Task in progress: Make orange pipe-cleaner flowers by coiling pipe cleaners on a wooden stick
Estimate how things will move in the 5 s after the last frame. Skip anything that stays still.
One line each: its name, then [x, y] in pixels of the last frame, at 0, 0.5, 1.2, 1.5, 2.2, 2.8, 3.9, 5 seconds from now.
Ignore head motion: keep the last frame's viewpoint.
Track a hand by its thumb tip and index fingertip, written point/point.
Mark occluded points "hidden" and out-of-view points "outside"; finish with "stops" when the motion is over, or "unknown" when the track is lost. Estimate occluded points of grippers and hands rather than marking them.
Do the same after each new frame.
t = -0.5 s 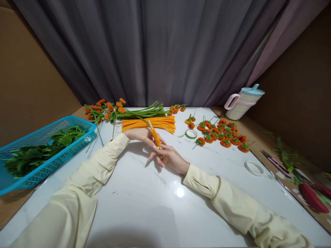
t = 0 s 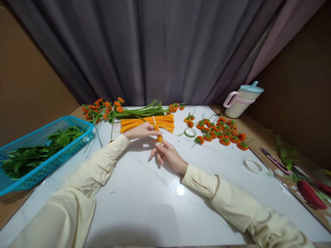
wooden stick: [158, 133] [162, 131] [167, 126] [166, 126] [159, 129] [155, 131] [148, 134] [150, 155]
coiled orange pipe cleaner: [158, 134] [162, 132] [167, 125] [166, 125] [159, 126] [154, 128] [141, 117] [145, 131]
left hand: [162, 135]/[160, 139] [162, 144]/[167, 141] [167, 136]/[169, 134] [167, 135]/[167, 133] [164, 115]/[164, 125] [155, 121]/[153, 127] [148, 115]/[141, 116] [150, 122]/[150, 126]
right hand: [156, 144]/[153, 142] [158, 142]/[158, 143] [158, 140]/[152, 148] [158, 140]/[152, 149] [153, 146]/[150, 158] [150, 149]/[148, 161] [148, 151]/[148, 165] [159, 162]/[169, 171]

